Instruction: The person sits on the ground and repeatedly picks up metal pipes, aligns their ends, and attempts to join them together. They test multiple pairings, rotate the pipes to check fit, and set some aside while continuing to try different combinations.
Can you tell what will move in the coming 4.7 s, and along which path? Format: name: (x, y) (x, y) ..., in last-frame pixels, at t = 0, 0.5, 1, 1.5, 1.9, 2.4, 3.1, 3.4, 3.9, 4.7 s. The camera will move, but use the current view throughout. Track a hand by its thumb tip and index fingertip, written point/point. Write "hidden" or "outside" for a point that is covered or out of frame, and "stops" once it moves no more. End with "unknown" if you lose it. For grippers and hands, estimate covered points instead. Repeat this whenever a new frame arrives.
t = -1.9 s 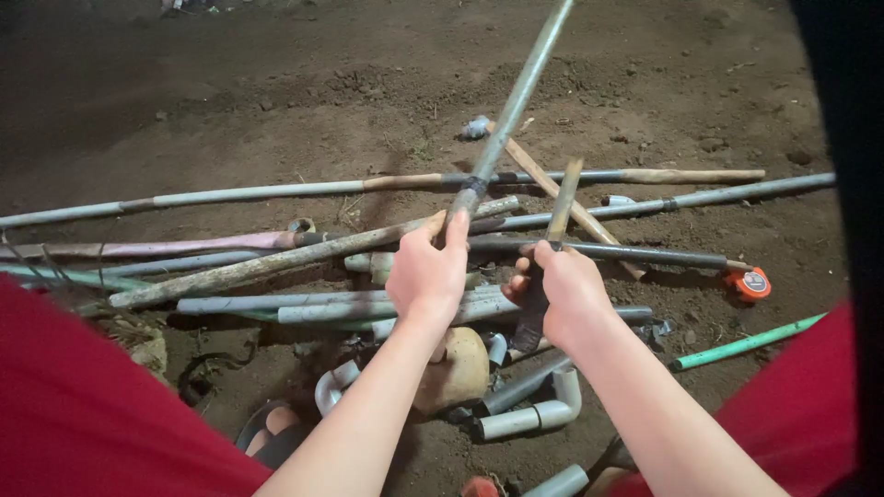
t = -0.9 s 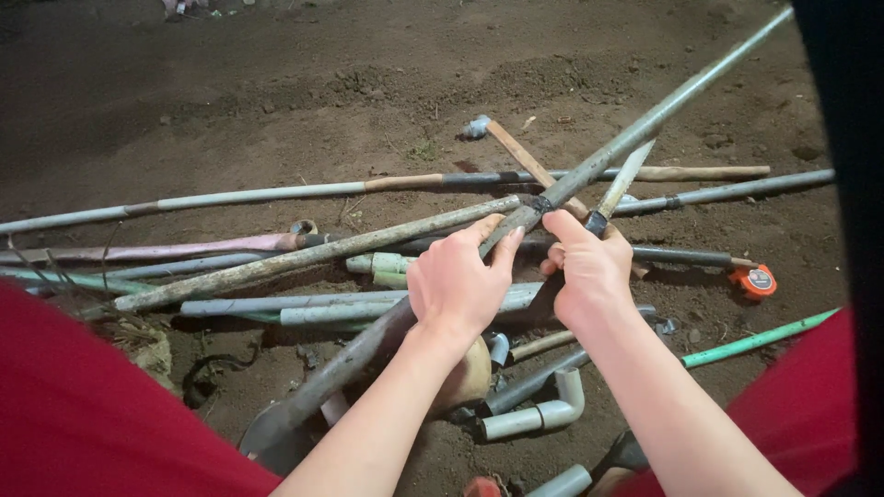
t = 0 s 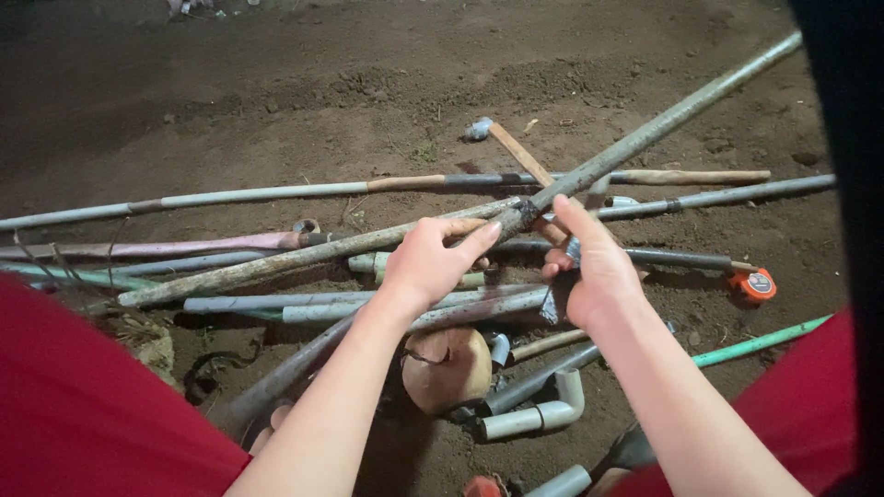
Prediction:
long grey pipe with black tape: (532, 210) (538, 235) (548, 231) (550, 232) (552, 230) (546, 224) (549, 230) (546, 233) (543, 224) (528, 227)
knife with black handle: (577, 242) (605, 230) (590, 230) (587, 232) (589, 230) (578, 227) (585, 234) (584, 240) (574, 231) (553, 236)
left hand: (492, 233)/(485, 227) (490, 249)/(498, 225) (496, 253)/(505, 243) (496, 253)/(502, 260) (495, 251)/(500, 250) (485, 246)/(489, 239) (496, 259)/(506, 212) (494, 259)/(504, 219) (485, 248)/(485, 211) (488, 230)/(472, 228)
right hand: (558, 196)/(563, 210) (558, 214)/(580, 237) (533, 221)/(564, 241) (529, 225)/(564, 247) (531, 225)/(566, 243) (528, 219)/(557, 242) (530, 224)/(559, 244) (530, 228)/(560, 244) (522, 220)/(551, 247) (504, 221)/(535, 247)

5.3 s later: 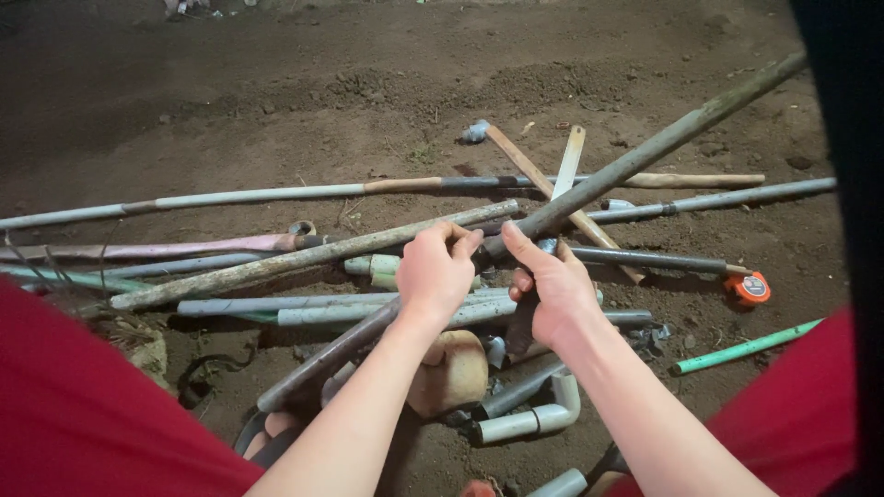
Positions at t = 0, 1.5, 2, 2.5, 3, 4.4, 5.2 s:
long grey pipe with black tape: (526, 229) (548, 238) (546, 244) (547, 243) (544, 241) (538, 241) (526, 234)
knife with black handle: (550, 240) (590, 247) (588, 252) (585, 246) (579, 247) (574, 248) (555, 240)
left hand: (475, 237)/(476, 249) (481, 259)/(489, 211) (483, 265)/(487, 203) (479, 266)/(482, 220) (471, 258)/(464, 222) (473, 256)/(475, 218) (458, 234)/(454, 209)
right hand: (504, 225)/(528, 242) (528, 229)/(554, 249) (524, 236)/(552, 255) (514, 237)/(544, 263) (508, 239)/(538, 265) (508, 236)/(539, 261) (499, 229)/(527, 257)

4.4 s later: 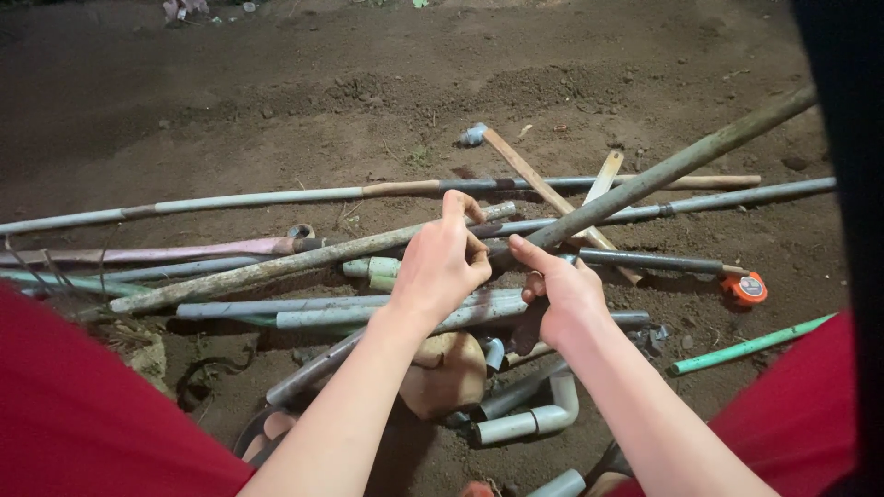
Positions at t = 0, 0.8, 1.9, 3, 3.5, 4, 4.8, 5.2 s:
long grey pipe with black tape: (536, 243) (524, 236) (526, 233) (513, 239) (518, 241) stops
knife with black handle: (572, 250) (553, 242) (545, 245) (528, 244) (544, 258) (553, 252) (565, 257) (563, 255)
left hand: (472, 258)/(474, 221) (457, 236)/(453, 212) (461, 240)/(470, 247) (441, 242)/(452, 247) (443, 238)/(452, 247) (391, 223)/(408, 232) (466, 302)/(465, 275) (465, 284)/(467, 270)
right hand: (507, 238)/(537, 263) (498, 232)/(526, 259) (499, 224)/(517, 248) (473, 243)/(483, 238) (491, 239)/(501, 252) (506, 239)/(514, 246) (513, 242)/(529, 258) (507, 231)/(521, 251)

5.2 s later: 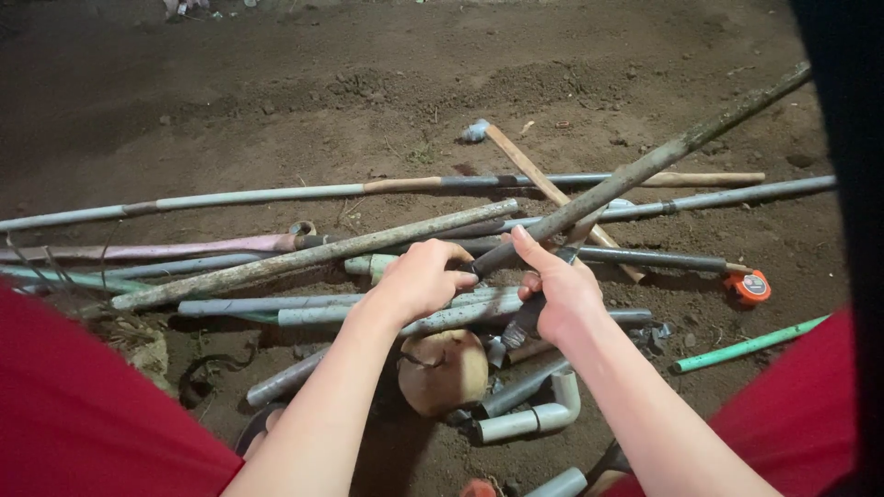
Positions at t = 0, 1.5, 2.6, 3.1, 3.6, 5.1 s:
long grey pipe with black tape: (525, 242) (534, 252) (535, 253) (491, 237) (467, 266) (464, 280)
knife with black handle: (568, 253) (580, 261) (604, 256) (571, 251) (490, 311) (495, 281)
left hand: (469, 281)/(471, 267) (480, 297)/(477, 277) (469, 301)/(448, 288) (440, 275)/(420, 270) (426, 303)/(406, 283) (419, 318)/(398, 301)
right hand: (511, 228)/(526, 248) (522, 233)/(546, 264) (557, 227)/(556, 246) (545, 238)/(539, 251) (507, 352)/(510, 346) (485, 317)/(484, 311)

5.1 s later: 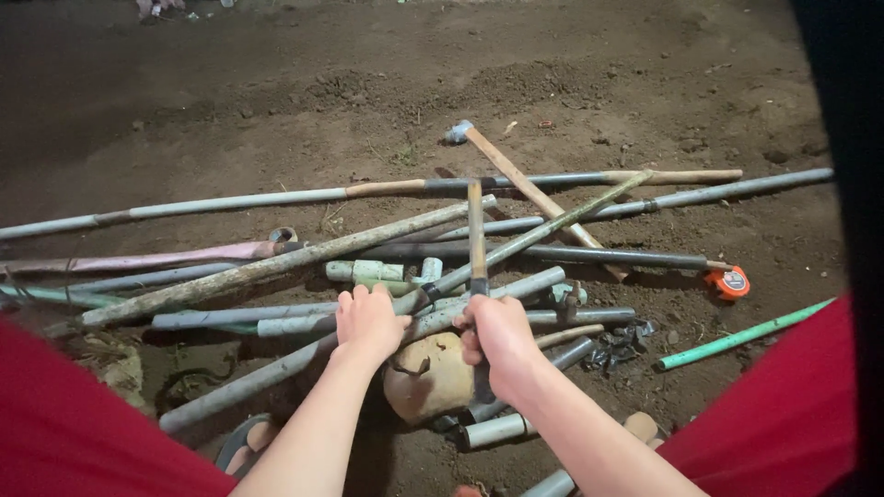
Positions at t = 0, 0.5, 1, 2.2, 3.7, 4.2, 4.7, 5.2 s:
long grey pipe with black tape: (449, 282) (446, 291) (444, 284) (456, 240) (443, 228) (472, 246) (468, 238) (467, 225)
knife with black handle: (479, 283) (474, 288) (466, 297) (470, 284) (456, 281) (475, 258) (473, 257) (547, 259)
left hand: (405, 321)/(384, 304) (396, 315)/(385, 300) (413, 272)/(396, 304) (432, 241)/(425, 276) (421, 251)/(410, 258) (448, 268)/(438, 273) (448, 259)/(443, 265) (443, 254)/(430, 248)
right hand: (470, 319)/(469, 313) (488, 284)/(458, 296) (477, 287)/(454, 308) (477, 321)/(479, 325) (462, 324)/(470, 321) (486, 304)/(485, 294) (482, 296)/(482, 295) (505, 249)/(505, 265)

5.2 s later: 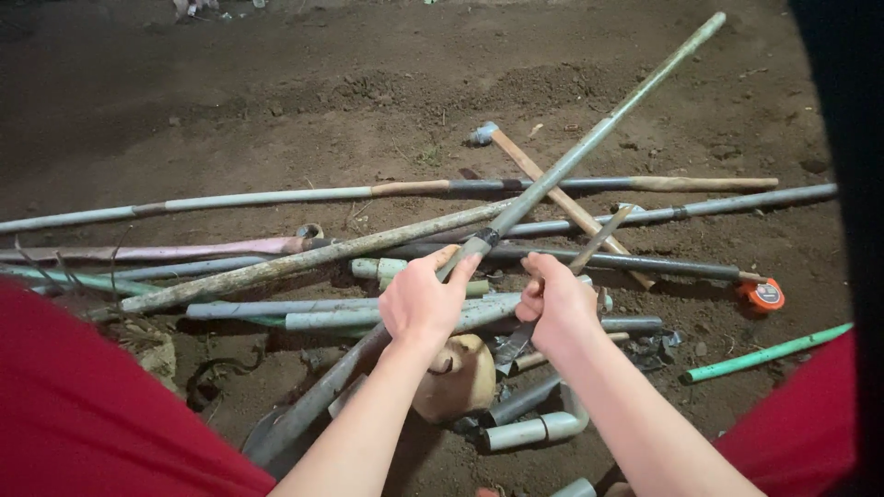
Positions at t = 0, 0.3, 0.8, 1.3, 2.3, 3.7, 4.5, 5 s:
long grey pipe with black tape: (495, 231) (506, 240) (515, 258) (514, 244) (512, 251) (517, 238) (517, 270) (503, 266)
knife with black handle: (575, 268) (569, 264) (581, 274) (563, 269) (568, 279) (564, 282) (572, 279) (544, 264)
left hand: (470, 260)/(455, 253) (482, 269)/(468, 252) (491, 287)/(477, 267) (494, 268)/(480, 270) (487, 267)/(475, 272) (488, 251)/(483, 273) (472, 276)/(459, 282) (476, 261)/(469, 266)
right hand: (532, 256)/(531, 272) (531, 233)/(521, 261) (525, 261)/(541, 277) (519, 260)/(541, 279) (517, 259)/(540, 286) (509, 276)/(533, 292) (552, 239)/(538, 247) (511, 246)/(500, 246)

